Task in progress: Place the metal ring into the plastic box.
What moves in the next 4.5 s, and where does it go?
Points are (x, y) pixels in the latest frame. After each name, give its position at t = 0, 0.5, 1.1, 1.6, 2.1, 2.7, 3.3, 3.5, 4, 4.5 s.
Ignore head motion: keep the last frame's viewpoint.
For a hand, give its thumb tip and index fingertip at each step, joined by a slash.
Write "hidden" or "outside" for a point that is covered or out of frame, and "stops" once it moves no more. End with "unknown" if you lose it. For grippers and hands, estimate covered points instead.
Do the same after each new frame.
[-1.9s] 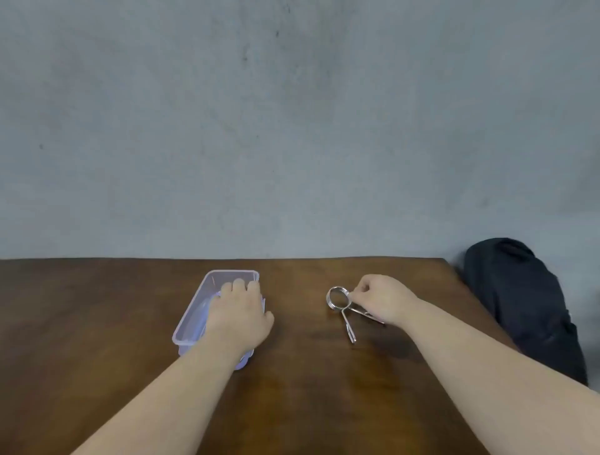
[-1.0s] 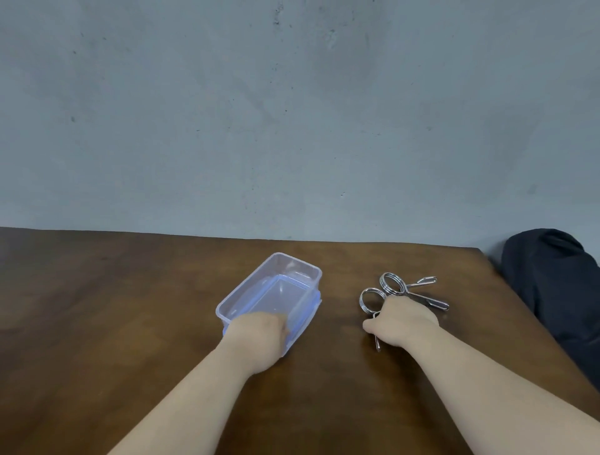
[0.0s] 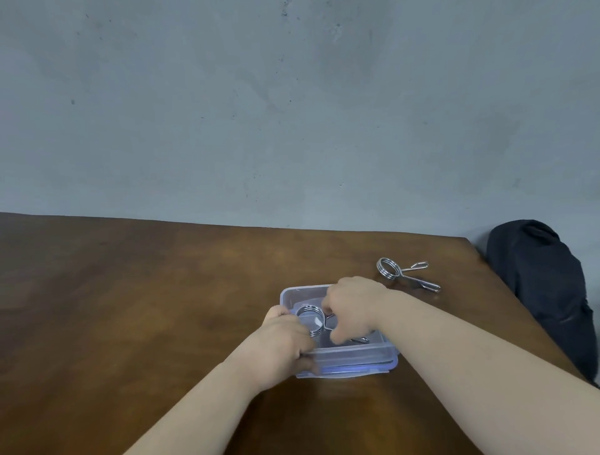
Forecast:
clear plastic box: (337, 328) (338, 329) (346, 326) (350, 316) (351, 315) (351, 316) (349, 316) stops
clear lid with blue rim: (340, 343) (341, 344) (347, 338) (351, 327) (353, 325) (353, 327) (351, 329) (351, 329) stops
metal spring ring clip: (402, 273) (402, 273) (401, 271) (399, 273) (402, 284) (339, 309) (342, 316) (342, 318) (343, 317) (347, 309)
left hand: (318, 369)/(295, 359) (318, 365)/(295, 358) (321, 355)/(299, 351) (320, 348)/(305, 343) (324, 344)/(303, 340) (325, 345)/(303, 338) (324, 343)/(303, 338) (323, 343)/(303, 338) (319, 346)/(316, 339) (317, 336)/(302, 340)
right hand: (337, 335)/(346, 325) (323, 339)/(327, 325) (409, 278)/(412, 261) (407, 286)/(404, 260) (403, 290)/(412, 289) (351, 322)/(346, 305) (343, 319)/(353, 317) (342, 312)/(353, 316) (362, 295)/(350, 298) (360, 339)/(383, 343)

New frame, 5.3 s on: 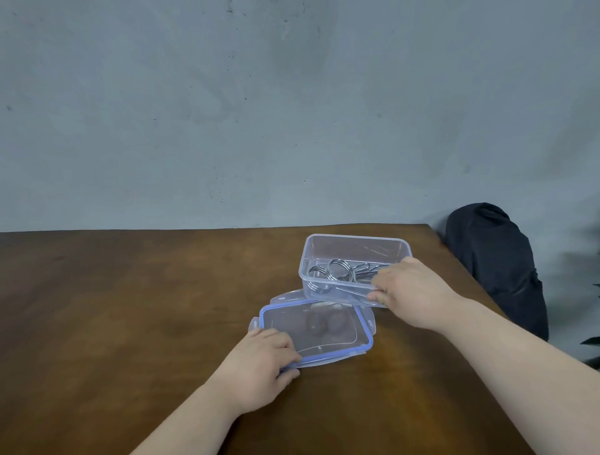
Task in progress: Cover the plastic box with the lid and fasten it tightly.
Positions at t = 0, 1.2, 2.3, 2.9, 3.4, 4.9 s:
clear plastic box: (354, 269) (314, 303) (321, 304) (319, 302) (319, 304) (322, 307)
clear lid with blue rim: (314, 329) (301, 308) (322, 289) (320, 286) (320, 290) (323, 293)
left hand: (301, 370)/(300, 368) (252, 257)/(263, 267) (280, 271)/(280, 264) (277, 270)/(272, 258) (276, 281)/(287, 258) (317, 318)/(319, 271)
right hand: (368, 290)/(393, 297) (351, 279)/(338, 276) (359, 273)/(374, 291) (356, 269)/(366, 293) (356, 278)/(353, 269) (354, 279)/(342, 266)

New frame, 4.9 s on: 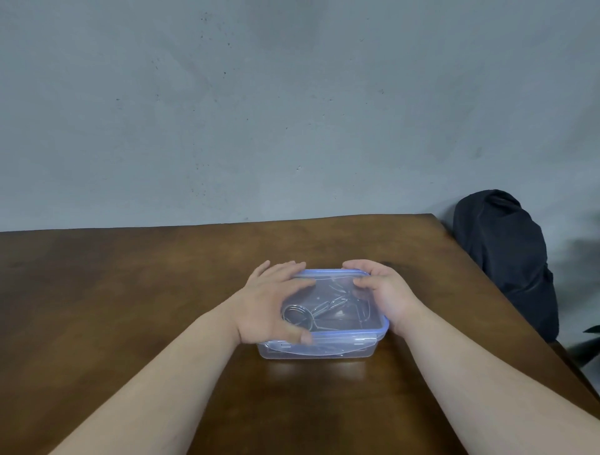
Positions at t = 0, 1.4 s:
left hand: (317, 338)/(317, 277) (298, 290)/(304, 283)
right hand: (356, 284)/(343, 269) (335, 352)/(323, 271)

